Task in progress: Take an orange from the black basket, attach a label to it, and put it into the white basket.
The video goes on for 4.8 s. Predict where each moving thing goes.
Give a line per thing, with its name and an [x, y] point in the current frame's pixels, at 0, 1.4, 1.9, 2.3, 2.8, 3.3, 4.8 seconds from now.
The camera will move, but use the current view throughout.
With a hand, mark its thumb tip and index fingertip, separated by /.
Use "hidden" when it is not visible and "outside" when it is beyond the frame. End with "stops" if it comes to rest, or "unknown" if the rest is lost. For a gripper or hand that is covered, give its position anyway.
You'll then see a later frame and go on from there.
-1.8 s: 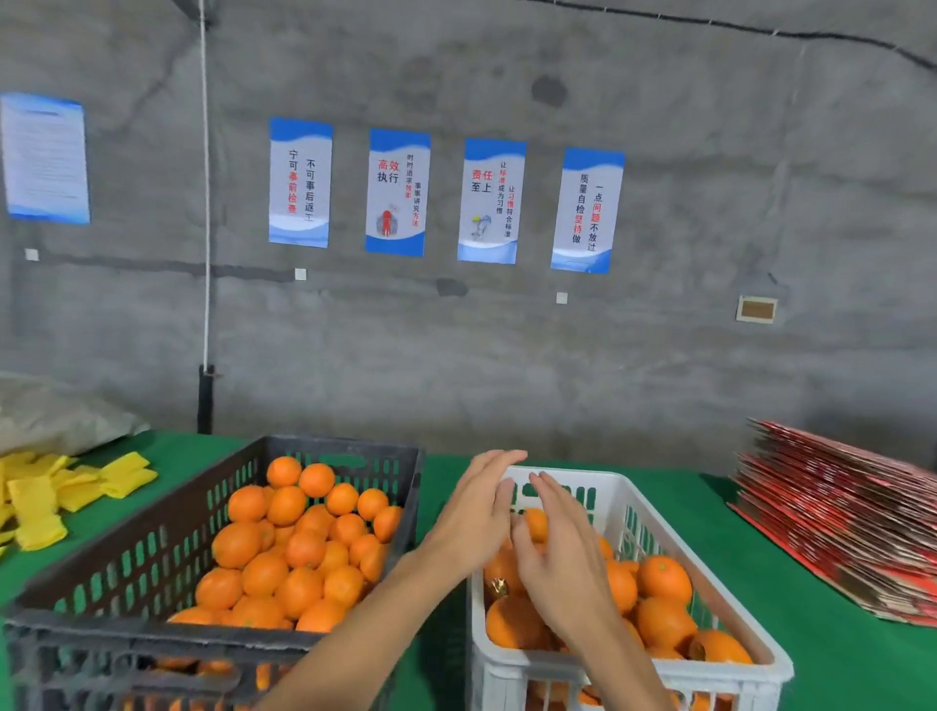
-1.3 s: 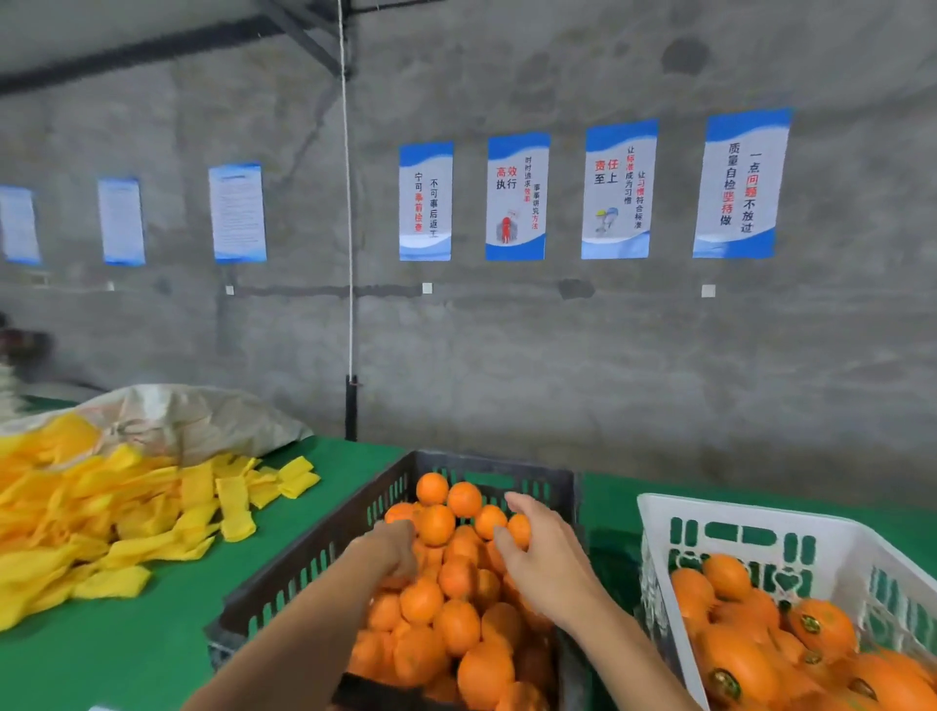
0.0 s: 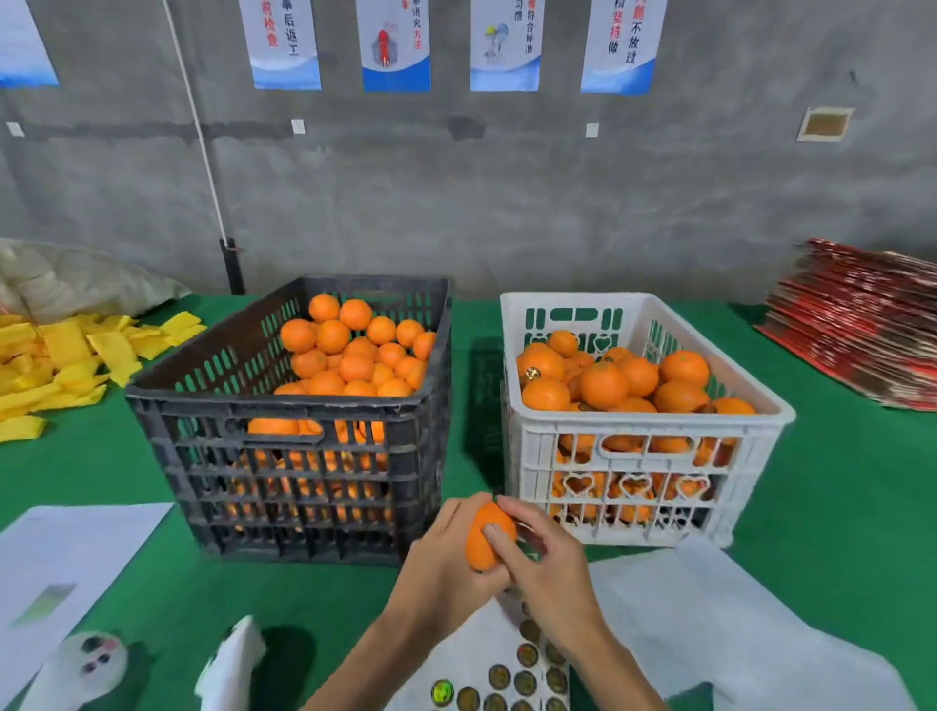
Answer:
orange: [489, 537] [482, 543] [518, 450] [596, 311] hidden hidden hidden
orange: hidden hidden hidden hidden hidden [333, 339] [465, 571]
left hand: [509, 552]/[498, 489] [494, 570]/[488, 516] [522, 454]/[525, 417] [574, 315]/[591, 265] [347, 329]/[344, 304] [355, 337]/[336, 296] [492, 576]/[464, 536]
right hand: [487, 529]/[492, 499] [507, 517]/[504, 514] [500, 479]/[521, 435] [595, 303]/[608, 279] [386, 301]/[392, 276] [371, 294]/[377, 276] [469, 610]/[486, 538]

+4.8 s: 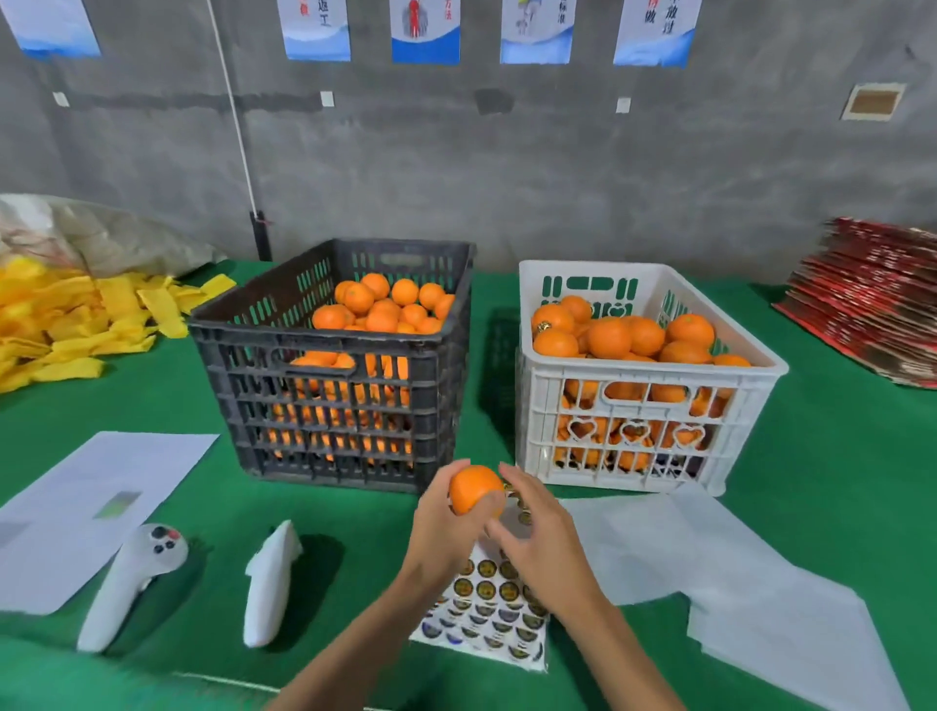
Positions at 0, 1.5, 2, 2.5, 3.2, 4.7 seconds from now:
orange: [476, 491] [461, 502] [574, 273] hidden hidden hidden
orange: hidden hidden hidden hidden [331, 322] [452, 491]
left hand: [499, 495]/[476, 463] [472, 500]/[459, 485] [587, 278]/[568, 250] [422, 278]/[416, 269] [341, 325]/[334, 301] [459, 496]/[444, 471]
right hand: [478, 519]/[495, 464] [454, 499]/[455, 474] unknown

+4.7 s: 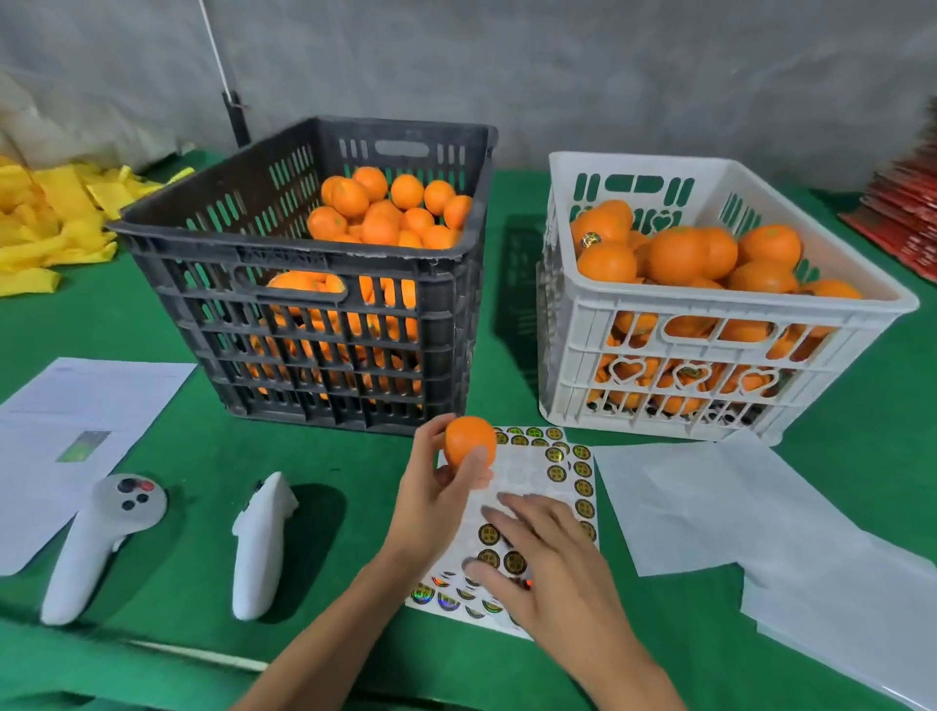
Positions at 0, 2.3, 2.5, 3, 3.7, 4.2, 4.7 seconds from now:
orange: hidden hidden hidden [386, 237] [423, 119] [471, 393] [480, 479]
left hand: [478, 449]/[460, 418] [497, 154]/[493, 145] [390, 172]/[384, 163] [402, 228]/[384, 207] [458, 147]/[445, 93] [502, 412]/[491, 352] [499, 504]/[492, 442]
right hand: [471, 564]/[484, 514] [509, 168]/[535, 129] [414, 169]/[433, 151] [392, 163]/[409, 155] [441, 113]/[429, 88] [497, 380]/[483, 362] [491, 525]/[492, 477]

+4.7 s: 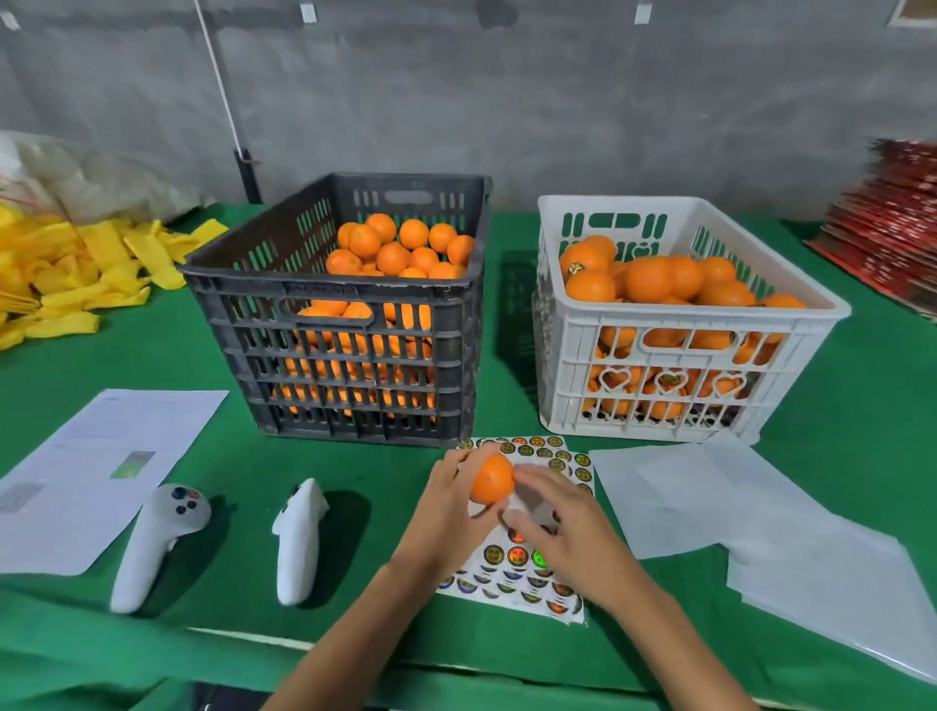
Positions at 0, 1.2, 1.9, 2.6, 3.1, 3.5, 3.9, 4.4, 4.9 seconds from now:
orange: [490, 478] [494, 463] [634, 218] hidden hidden hidden hidden hidden hidden
orange: hidden hidden hidden hidden hidden [386, 215] [478, 307] [502, 465] [485, 462]
left hand: [508, 499]/[500, 445] [512, 488]/[511, 426] [611, 226]/[640, 176] unknown
right hand: [502, 512]/[501, 473] [515, 445]/[508, 437] [637, 200]/[650, 160] [394, 284]/[397, 287] [395, 305]/[407, 311] [392, 191]/[388, 183] [486, 316]/[501, 264] [537, 507]/[540, 470] [520, 564]/[522, 509]

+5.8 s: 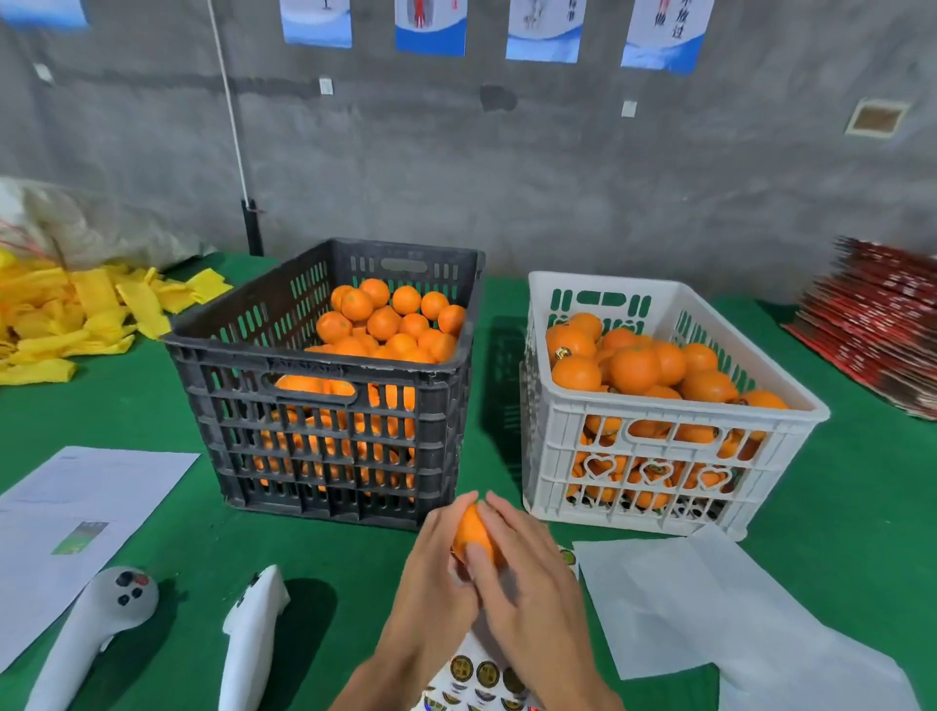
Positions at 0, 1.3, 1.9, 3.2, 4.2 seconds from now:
orange: hidden hidden [350, 353] [484, 553] [499, 561]
left hand: [485, 554]/[487, 502] [363, 342]/[362, 316] [369, 356]/[372, 345] [505, 580]/[492, 525] [507, 589]/[507, 536]
right hand: [466, 551]/[474, 500] [390, 303]/[397, 270] [389, 298]/[391, 287] [498, 598]/[507, 551] [535, 540]/[532, 541]

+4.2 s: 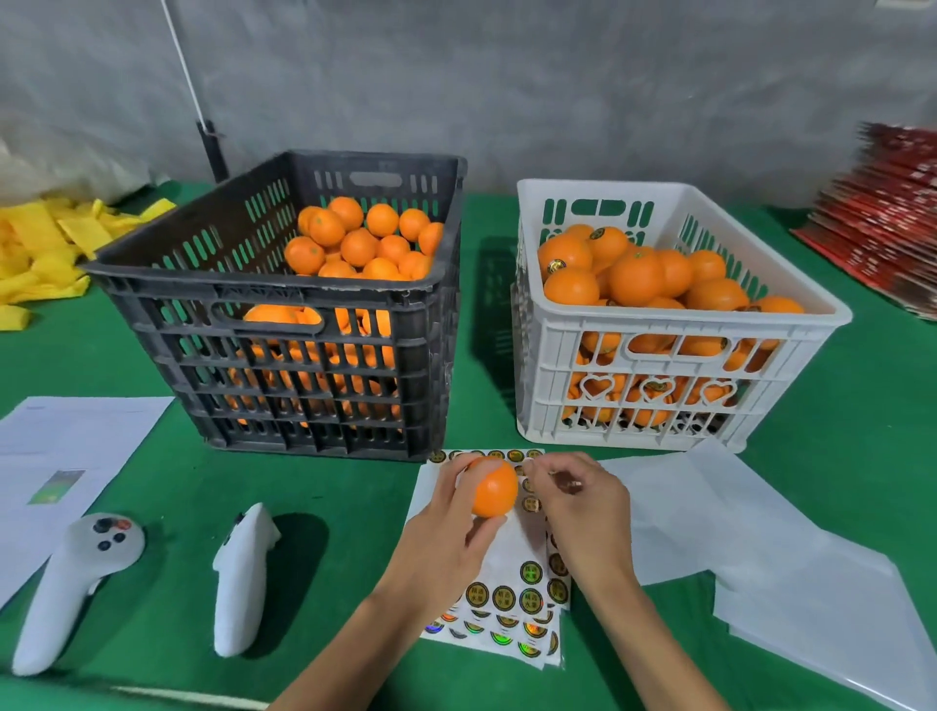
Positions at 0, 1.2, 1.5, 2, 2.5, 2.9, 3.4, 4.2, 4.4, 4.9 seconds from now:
orange: [492, 488] [570, 229] hidden hidden hidden hidden hidden hidden hidden hidden
orange: hidden hidden hidden [328, 311] [334, 293] [338, 177] [465, 411] [481, 495] stops
left hand: [501, 515]/[499, 463] [540, 224]/[557, 190] [367, 242]/[356, 211] [336, 318]/[325, 301] [349, 297]/[354, 277] [371, 203]/[375, 148] [495, 421]/[494, 374] [499, 497]/[485, 449] stops
right hand: [529, 466]/[525, 467] [555, 202]/[560, 171] [367, 228]/[374, 209] [383, 310]/[384, 291] [383, 296]/[388, 286] [361, 155]/[347, 143] [483, 386]/[472, 376] [533, 505]/[530, 502] [510, 521]/[523, 492] [524, 503]/[517, 508]

